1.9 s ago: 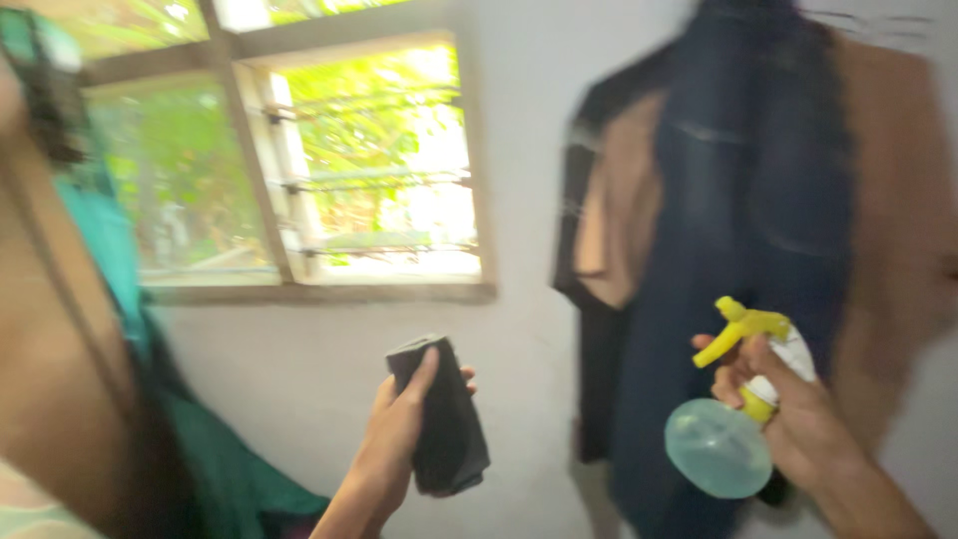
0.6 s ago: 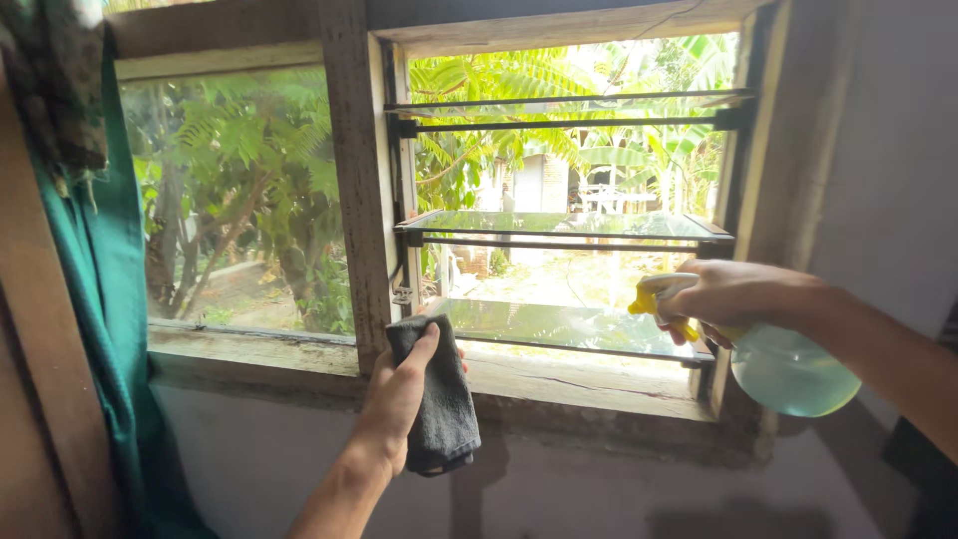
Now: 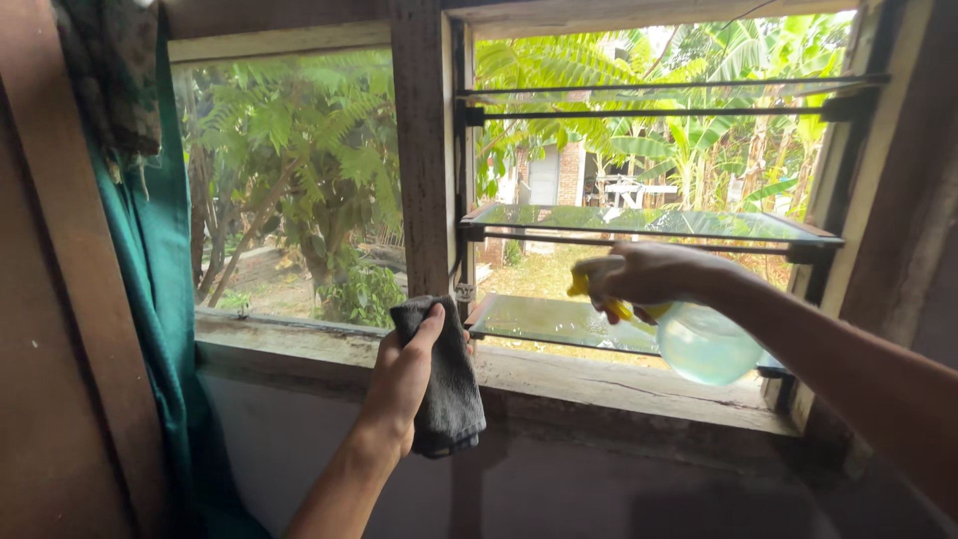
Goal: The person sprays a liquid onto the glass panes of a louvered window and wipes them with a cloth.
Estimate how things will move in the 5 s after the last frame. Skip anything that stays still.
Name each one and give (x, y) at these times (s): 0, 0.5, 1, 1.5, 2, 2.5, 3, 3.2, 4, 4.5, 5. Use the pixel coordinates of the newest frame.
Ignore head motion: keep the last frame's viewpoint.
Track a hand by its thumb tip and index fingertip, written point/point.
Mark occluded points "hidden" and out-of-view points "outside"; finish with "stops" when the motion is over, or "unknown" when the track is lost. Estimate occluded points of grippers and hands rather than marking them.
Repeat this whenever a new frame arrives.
blue spray bottle with yellow trigger: (686, 322) (682, 294) (755, 295) (816, 306) (687, 273) (808, 161) (710, 161) (660, 163) (566, 167) (675, 157) (826, 143)
dark gray folded cloth: (442, 377) (413, 330) (443, 313) (471, 315) (411, 303) (423, 235) (430, 232) (409, 236) (339, 246) (399, 240) (481, 206)
left hand: (440, 308)/(464, 322) (408, 269)/(425, 283) (442, 257)/(459, 276) (470, 258)/(487, 278) (402, 237)/(423, 252) (414, 158)/(439, 188) (421, 155)/(447, 184) (397, 160)/(421, 181) (321, 166)/(353, 194) (386, 163)/(408, 181) (477, 129)/(494, 154)
right hand: (597, 295)/(595, 305) (587, 280)/(587, 287) (651, 269)/(644, 257) (691, 284)/(699, 290) (583, 252)/(586, 262) (683, 151)/(691, 166) (608, 158)/(616, 177) (562, 163)/(566, 173) (483, 152)/(485, 163) (585, 157)/(558, 155) (696, 140)/(718, 146)

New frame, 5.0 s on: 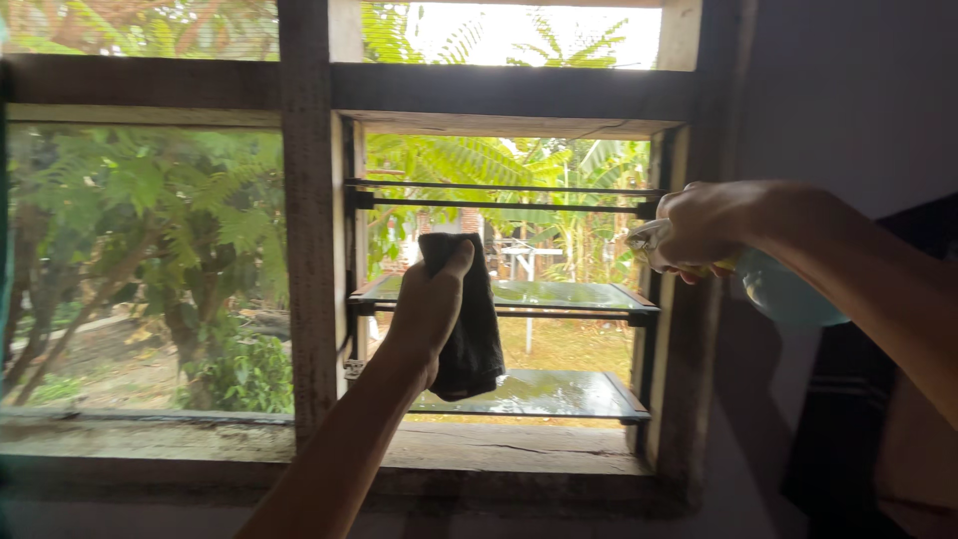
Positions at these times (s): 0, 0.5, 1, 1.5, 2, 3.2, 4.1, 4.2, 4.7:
blue spray bottle with yellow trigger: (771, 273) (834, 221) (752, 169) (645, 160) (534, 163) (655, 205) (234, 406) (244, 414) (231, 409)
dark gray folded cloth: (467, 317) (466, 279) (419, 252) (377, 249) (273, 246) (290, 307) outside outside outside
left hand: (467, 245)/(479, 266) (461, 204)/(472, 233) (408, 171)/(422, 199) (359, 162)/(382, 185) (249, 145)/(285, 184) (281, 211)/(307, 245) outside/(20, 497) outside/(10, 514) outside
right hand: (663, 261)/(679, 266) (703, 195)/(709, 212) (664, 162)/(673, 180) (557, 148)/(550, 160) (431, 141)/(450, 161) (562, 144)/(551, 151) (216, 354)/(225, 346) (219, 349)/(225, 351) (154, 434)/(201, 360)

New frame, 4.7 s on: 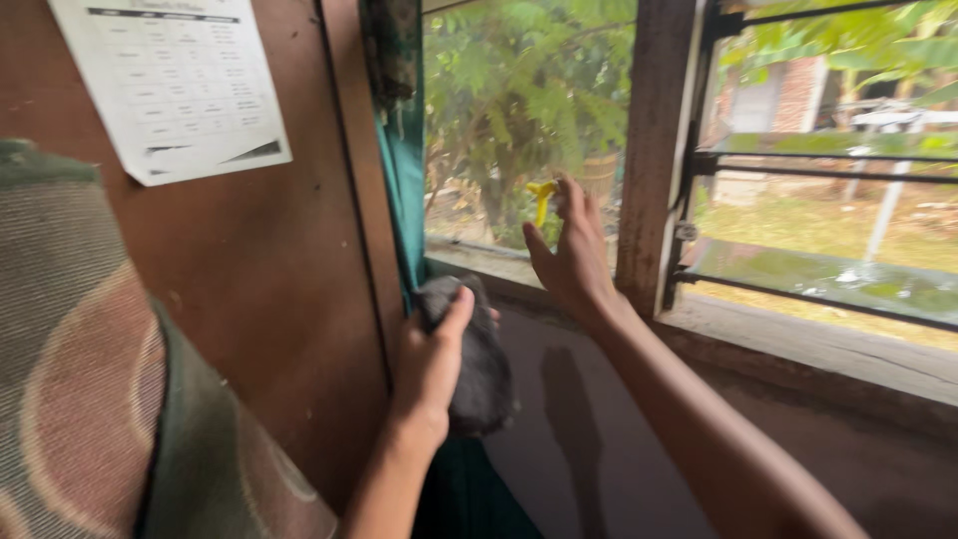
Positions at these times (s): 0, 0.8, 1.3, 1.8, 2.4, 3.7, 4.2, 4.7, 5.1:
dark gray folded cloth: (473, 356) (667, 436) (688, 404) (706, 414) outside outside outside outside outside
left hand: (464, 291)/(479, 293) (653, 362)/(637, 358) (670, 341)/(659, 344) (650, 356)/(647, 365) (765, 318)/(755, 307) (838, 277)/(826, 277) (832, 283)/(823, 281) (839, 284)/(827, 278) (816, 247)/(811, 241)
right hand: (527, 224)/(562, 170) (664, 413)/(630, 377) (723, 434)/(710, 385) (725, 441)/(706, 388) outside outside outside outside outside

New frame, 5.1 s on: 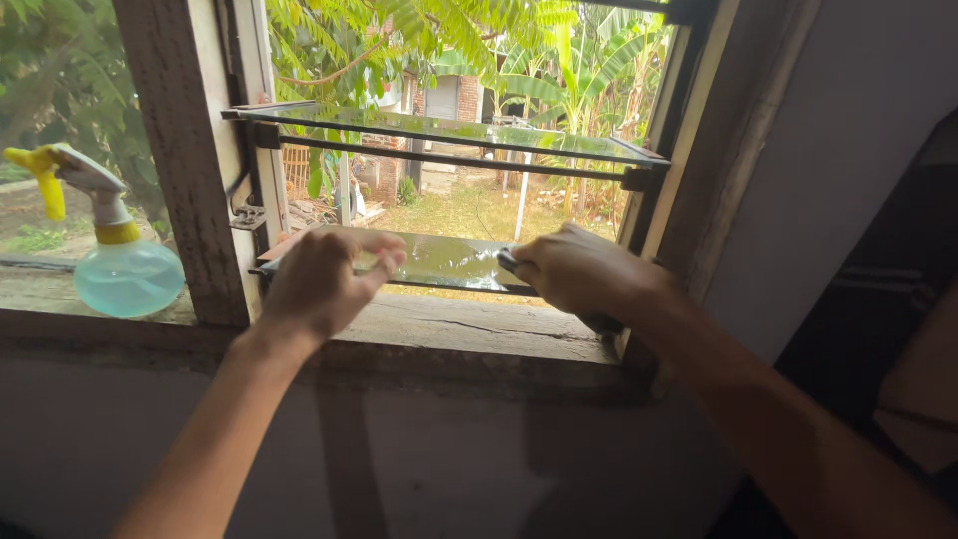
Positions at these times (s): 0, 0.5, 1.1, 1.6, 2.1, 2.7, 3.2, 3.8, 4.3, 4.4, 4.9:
dark gray folded cloth: (527, 273) (481, 260) (480, 263) (475, 262) (442, 257) (478, 269) (434, 260) (438, 281) (369, 253) (394, 259) (359, 265)
left hand: (401, 256)/(403, 250) (380, 251)/(384, 240) (373, 250)/(377, 249) (379, 251)/(386, 251) (375, 251)/(382, 248) (377, 248)/(377, 233) (371, 249)/(366, 224) (336, 269)/(321, 230) (320, 270)/(305, 224) (318, 268)/(303, 225) (297, 266)/(289, 218)
right hand: (527, 267)/(523, 273) (459, 258)/(466, 259) (479, 264)/(475, 253) (477, 268)/(473, 258) (436, 259)/(433, 248) (471, 275)/(459, 257) (424, 266)/(417, 251) (432, 281)/(416, 266) (361, 261)/(349, 247) (384, 266)/(365, 252) (349, 264)/(333, 248)

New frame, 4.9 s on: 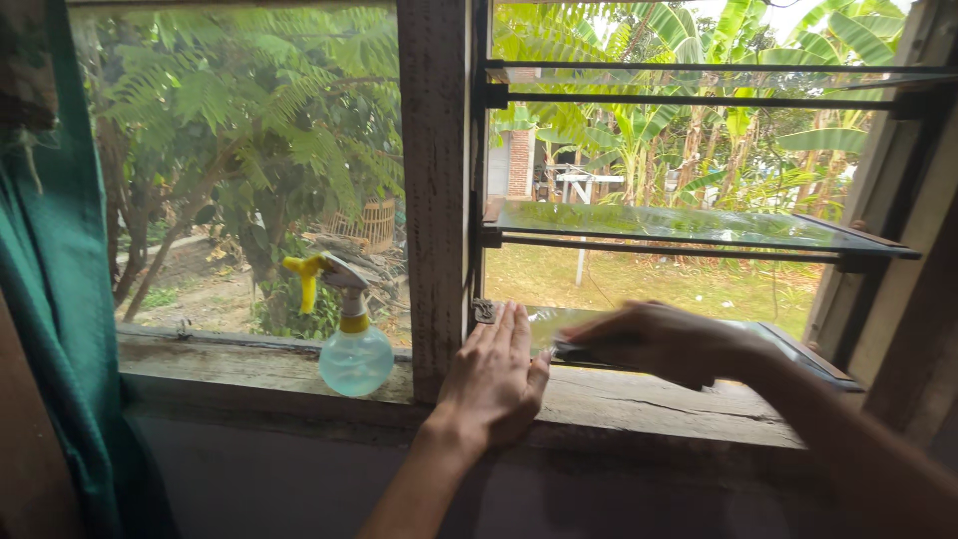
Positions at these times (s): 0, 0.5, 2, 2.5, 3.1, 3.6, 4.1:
dark gray folded cloth: (599, 350) (560, 329) (568, 325) (538, 340) (536, 315) (550, 318) (746, 336)
left hand: (541, 351)/(516, 304) (496, 353)/(495, 366) (482, 380)/(488, 339) (477, 382)/(481, 343) (470, 386)/(485, 334) (482, 382)/(493, 336) (506, 377)/(503, 372)
right hand: (594, 351)/(566, 333) (559, 335)/(536, 323) (555, 327)/(535, 316) (551, 350)/(521, 339) (527, 316)/(504, 306) (539, 316)/(538, 311) (724, 321)/(717, 325)

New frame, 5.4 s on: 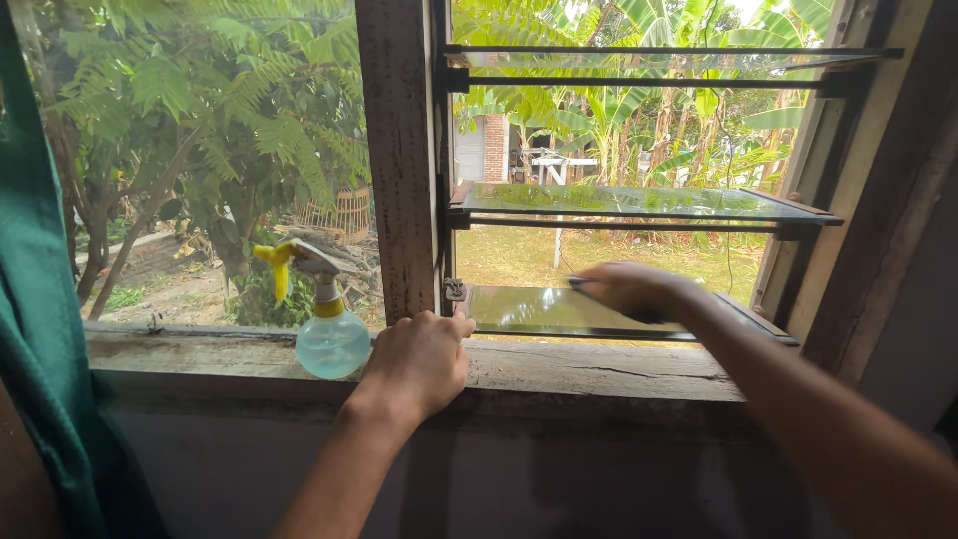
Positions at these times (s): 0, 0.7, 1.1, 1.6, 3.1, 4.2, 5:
dark gray folded cloth: (606, 296) (516, 295) (537, 313) (522, 309) (696, 313) (634, 310) (543, 298)
left hand: (456, 345)/(467, 335) (457, 360)/(462, 309) (454, 357)/(460, 313) (451, 357)/(456, 312) (470, 352)/(461, 321) (459, 348)/(459, 316) (447, 349)/(446, 319)
right hand: (575, 291)/(580, 298) (504, 291)/(488, 284) (524, 312)/(504, 303) (518, 309)/(497, 299) (662, 286)/(681, 308) (622, 311)/(604, 302) (516, 294)/(511, 290)

